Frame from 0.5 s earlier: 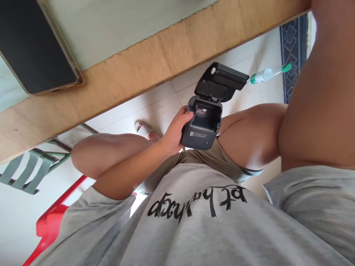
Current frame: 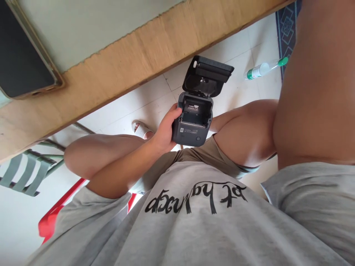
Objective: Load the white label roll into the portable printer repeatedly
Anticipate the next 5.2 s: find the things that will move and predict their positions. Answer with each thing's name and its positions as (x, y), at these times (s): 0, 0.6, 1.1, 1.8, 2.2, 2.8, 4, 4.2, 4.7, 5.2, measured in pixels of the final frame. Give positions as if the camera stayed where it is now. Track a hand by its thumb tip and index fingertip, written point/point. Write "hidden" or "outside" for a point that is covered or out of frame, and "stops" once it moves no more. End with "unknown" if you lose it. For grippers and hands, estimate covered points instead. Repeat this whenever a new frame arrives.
black portable label printer: (197, 107) (190, 112) (189, 108) (188, 107) (187, 106) (196, 107) (191, 114) (192, 117) (193, 119) (194, 108)
white label roll: hidden (205, 120) (190, 105) (187, 104) (186, 110) hidden (191, 125) (191, 127) (193, 129) (197, 110)
left hand: (184, 105)/(187, 109) (181, 105)/(182, 114) (180, 106)/(181, 110) (180, 107)/(180, 108) (180, 104)/(180, 107) unknown

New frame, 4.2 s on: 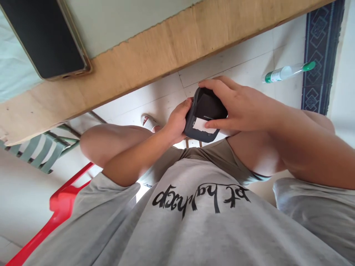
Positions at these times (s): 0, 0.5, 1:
black portable label printer: (205, 115) (206, 117) (209, 106)
white label roll: (203, 125) (205, 127) (212, 108)
left hand: (193, 94)/(198, 105) (198, 102)/(200, 106) (200, 99)/(200, 105)
right hand: (204, 125)/(196, 86) (206, 124)/(197, 88) (230, 75)/(224, 72)

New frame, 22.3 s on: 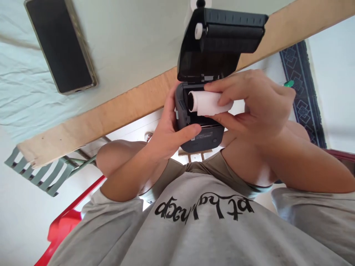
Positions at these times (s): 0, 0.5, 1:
black portable label printer: (205, 92) (195, 89) (200, 115)
white label roll: (210, 103) (195, 118) (202, 137)
left hand: (208, 128)/(185, 81) (191, 130)/(180, 84) (194, 145)/(181, 81)
right hand: (206, 104)/(217, 106) (201, 138)/(207, 126) (250, 79)/(233, 53)

